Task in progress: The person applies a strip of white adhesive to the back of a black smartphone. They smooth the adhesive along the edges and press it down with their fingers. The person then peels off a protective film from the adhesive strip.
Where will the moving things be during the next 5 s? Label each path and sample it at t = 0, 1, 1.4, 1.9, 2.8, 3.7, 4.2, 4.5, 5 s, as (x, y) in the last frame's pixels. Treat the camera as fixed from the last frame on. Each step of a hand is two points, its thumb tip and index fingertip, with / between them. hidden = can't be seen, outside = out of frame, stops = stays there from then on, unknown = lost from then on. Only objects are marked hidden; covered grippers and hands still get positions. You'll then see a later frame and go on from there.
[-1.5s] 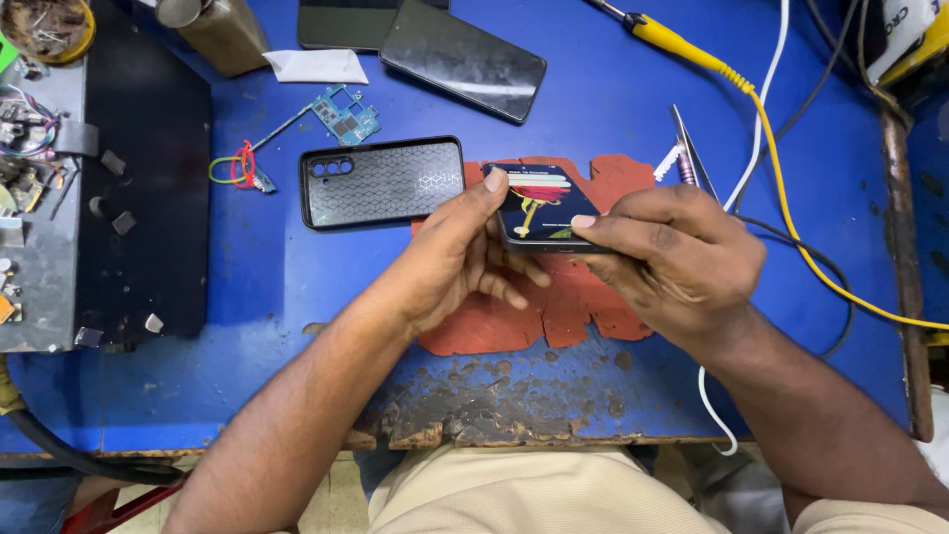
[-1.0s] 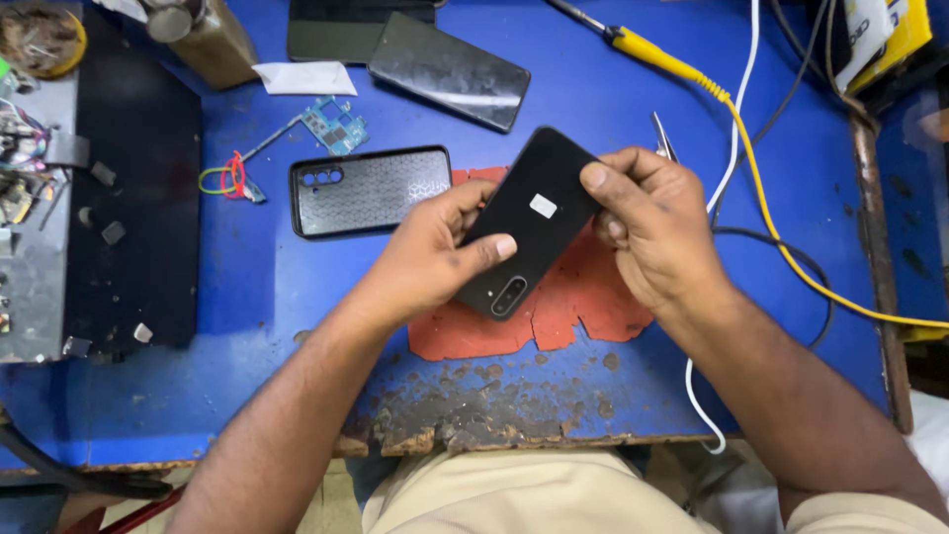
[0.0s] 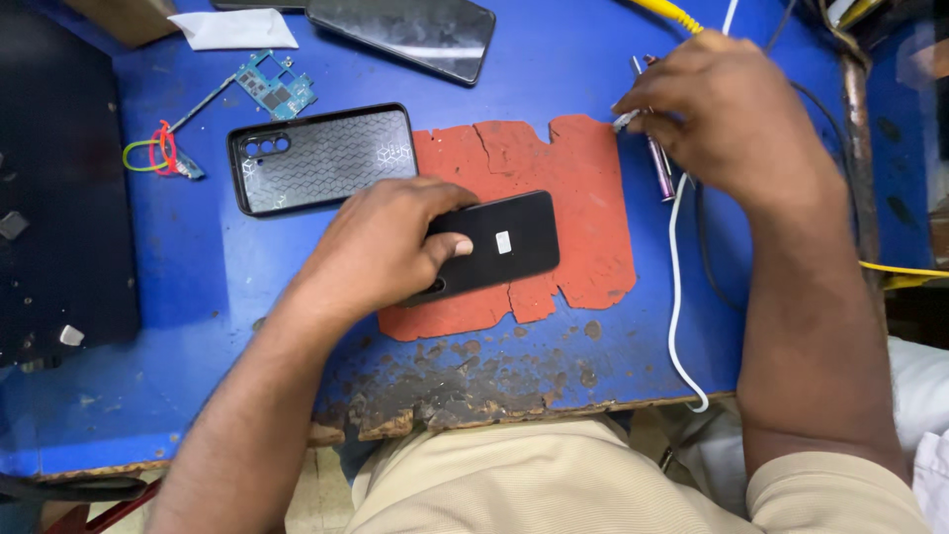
black smartphone with white sticker: (477, 246) (490, 227) (492, 229) (492, 231) (484, 232) (488, 242) (495, 239) (522, 196) (487, 153)
small razor blade: (626, 119) (518, 180) (521, 183) (522, 184) (516, 182) (529, 266) (600, 103) (615, 86) (606, 91)
left hand: (468, 245)/(475, 201) (468, 291)/(461, 184) (465, 293)/(458, 190) (463, 295)/(458, 190) (432, 287)/(441, 189) (423, 192)/(412, 173) (497, 293)/(476, 194) (514, 230)/(487, 181) (484, 174)/(473, 131)
right hand: (650, 131)/(642, 111) (550, 196)/(533, 180) (552, 194)/(540, 183) (551, 199)/(537, 182) (550, 194)/(540, 181) (572, 278)/(519, 253) (650, 119)/(634, 115) (647, 95)/(644, 98) (628, 102)/(628, 96)

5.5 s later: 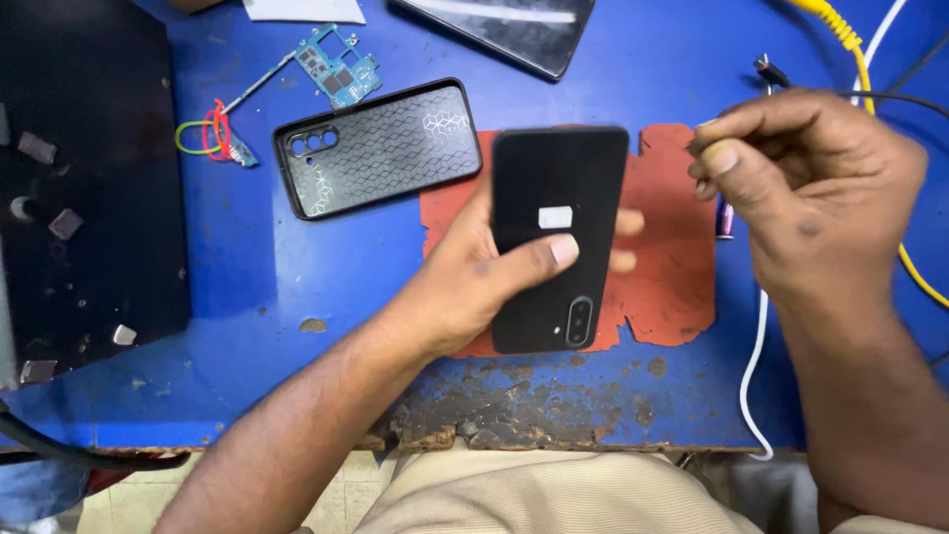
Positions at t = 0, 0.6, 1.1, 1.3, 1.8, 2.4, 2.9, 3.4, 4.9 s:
black smartphone with white sticker: (553, 237) (562, 262) (563, 264) (562, 264) (563, 264) (568, 275) (572, 283) (572, 288) (566, 297)
small razor blade: (697, 144) (651, 172) (639, 180) (633, 183) (638, 179) (616, 191) (607, 198) (599, 204) (614, 224)
left hand: (562, 248)/(584, 172) (497, 192)/(612, 224) (498, 191)/(614, 228) (497, 191)/(613, 222) (500, 189)/(613, 223) (526, 204)/(613, 247) (531, 213)/(620, 278) (538, 220)/(613, 290) (557, 235)/(604, 302)
right hand: (713, 140)/(719, 134) (671, 176)/(688, 169) (663, 186)/(673, 175) (660, 190)/(672, 179) (666, 185)/(675, 176) (646, 203)/(649, 188) (635, 198)/(630, 185) (627, 209)/(622, 193) (643, 230)/(640, 204)

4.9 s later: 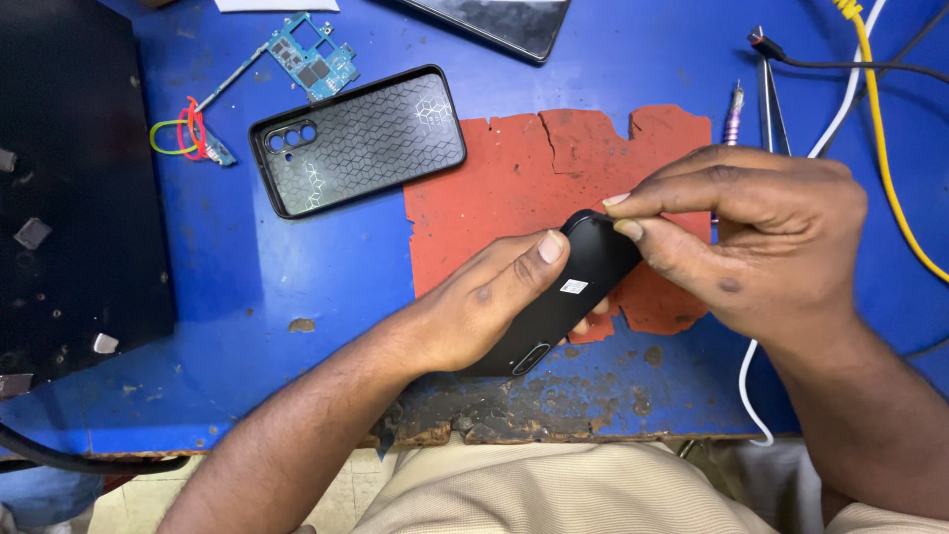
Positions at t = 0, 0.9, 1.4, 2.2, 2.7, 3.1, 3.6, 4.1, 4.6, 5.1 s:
black smartphone with white sticker: (560, 294) (533, 268) (514, 251) (514, 255) (517, 254) (515, 246) (541, 287) (541, 287) (541, 291) (542, 295)
small razor blade: (608, 217) (631, 170) stops
clear plastic film sheet: hidden hidden hidden hidden hidden (877, 69) (694, 254) (660, 257) stops
left hand: (546, 231)/(602, 296) (491, 187)/(579, 244) (468, 165)/(564, 188) (460, 174)/(569, 190) (465, 175)/(571, 191) (455, 161)/(564, 170) (513, 234)/(594, 253) (525, 238)/(602, 235) (531, 246)/(599, 240) (534, 245)/(596, 263)
right hand: (639, 221)/(635, 195) (663, 181)/(662, 167) outside outside outside outside (623, 226)/(643, 204) (593, 217)/(612, 200) (591, 220)/(608, 201) (590, 228)/(606, 209)

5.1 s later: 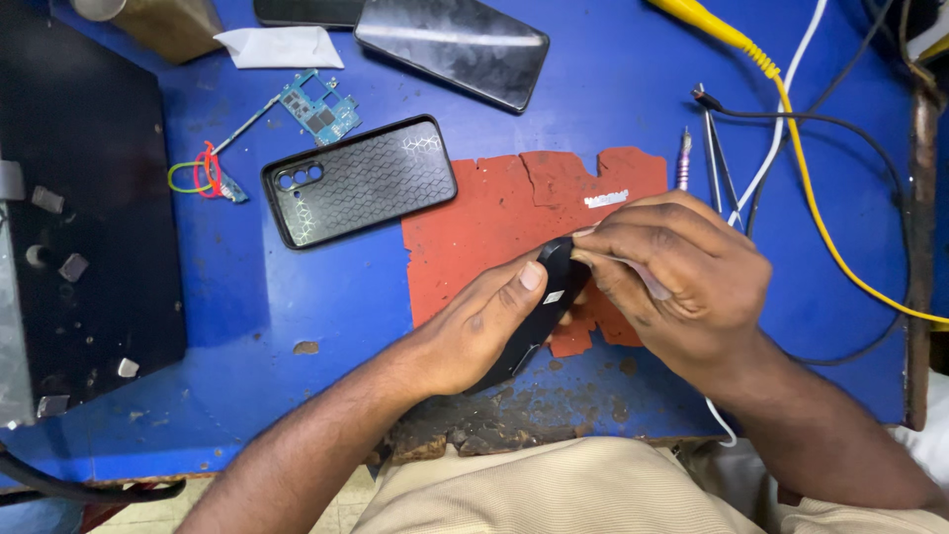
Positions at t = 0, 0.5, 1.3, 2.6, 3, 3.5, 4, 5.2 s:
clear plastic film sheet: (635, 273) (631, 271) (626, 254) (621, 266) (620, 259) (619, 253) (619, 251) (623, 241)
left hand: (532, 265)/(580, 283) (535, 268)/(581, 286) (521, 244)/(572, 301) (529, 253)/(578, 290) (528, 252)/(569, 295) (527, 250)/(564, 298) (529, 250)/(568, 293) (508, 237)/(564, 276)

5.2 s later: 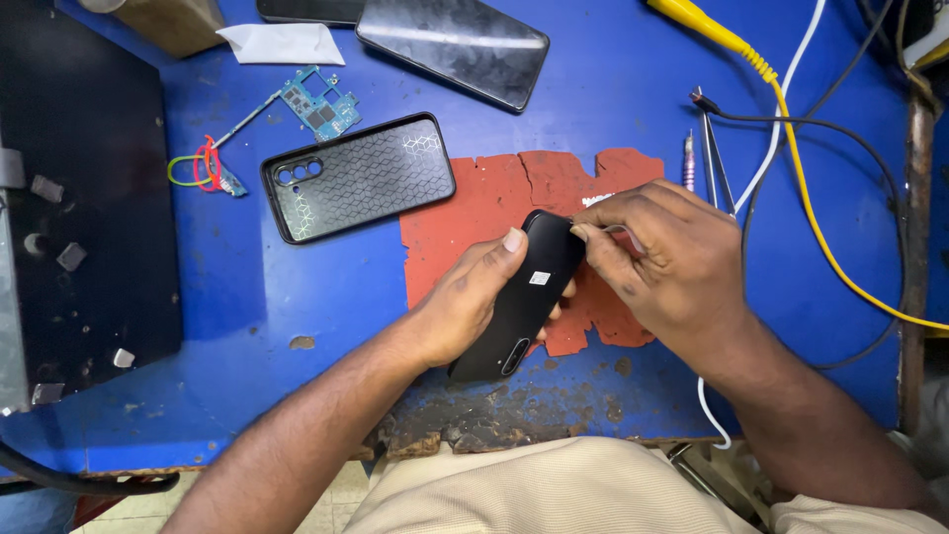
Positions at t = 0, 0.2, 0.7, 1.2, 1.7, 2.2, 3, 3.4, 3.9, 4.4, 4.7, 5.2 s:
black smartphone with white sticker: (523, 295) (523, 293) (521, 290) (519, 288) (520, 288) (522, 286) (526, 276) (523, 279) (509, 270) (509, 283) (512, 291) (498, 282)
clear plastic film sheet: (623, 234) (625, 232) (626, 225) (626, 224) (628, 223) (635, 216) (645, 208) (640, 209) (641, 256) (689, 221) (659, 203) (692, 193)
left hand: (510, 229)/(564, 270) (510, 228)/(564, 281) (505, 223)/(566, 268) (503, 222)/(561, 267) (497, 220)/(564, 256) (487, 222)/(566, 252) (490, 212)/(564, 238) (492, 224)/(562, 236) (454, 186)/(555, 220) (468, 194)/(551, 178) (520, 309)/(550, 238) (510, 279)/(514, 217)
right hand: (583, 228)/(593, 219) (586, 228)/(597, 215) (592, 223)/(598, 211) (590, 224)/(594, 207) (589, 222)/(591, 205) (599, 211)/(592, 195) (605, 209)/(599, 193) (600, 207)/(600, 201) (593, 243)/(600, 202) (681, 205)/(740, 199) (639, 241)/(695, 194) (707, 139)/(732, 127)

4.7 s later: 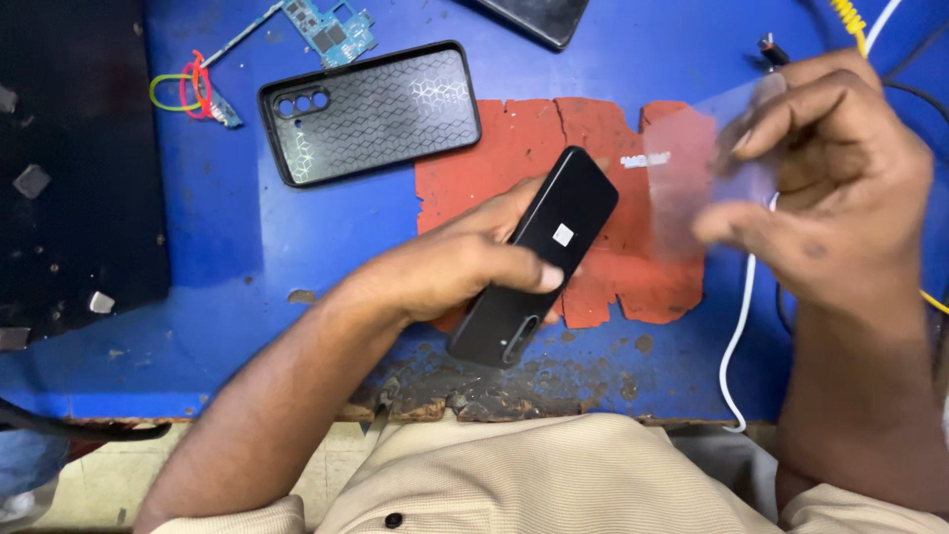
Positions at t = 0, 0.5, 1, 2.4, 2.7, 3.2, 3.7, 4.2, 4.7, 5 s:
black smartphone with white sticker: (540, 255) (526, 245) (562, 256) stops
small razor blade: (645, 159) (645, 159) (644, 165) (582, 180) (575, 160) (567, 180) (573, 182) (590, 162) hidden hidden
clear plastic film sheet: (719, 166) (752, 159) (572, 132) (611, 152) (622, 153) (616, 154) (618, 149) (611, 156) (601, 168) (595, 165)
left hand: (550, 275)/(583, 201) (536, 243)/(547, 174) (492, 141)/(519, 111) (565, 192)/(538, 181) (556, 188)/(546, 175) (544, 203)/(559, 178) (556, 209)/(567, 189) (555, 204)/(559, 186) (557, 212)/(561, 194) (541, 203)/(553, 184)
right hand: (692, 207)/(762, 159) (782, 95)/(810, 85) (657, 149)/(654, 130) (595, 171)/(602, 157) (593, 169)/(607, 150) (589, 191)/(610, 180) (586, 187)/(622, 206) (597, 174)/(635, 192) (614, 154)/(649, 175) (622, 139)/(655, 156)

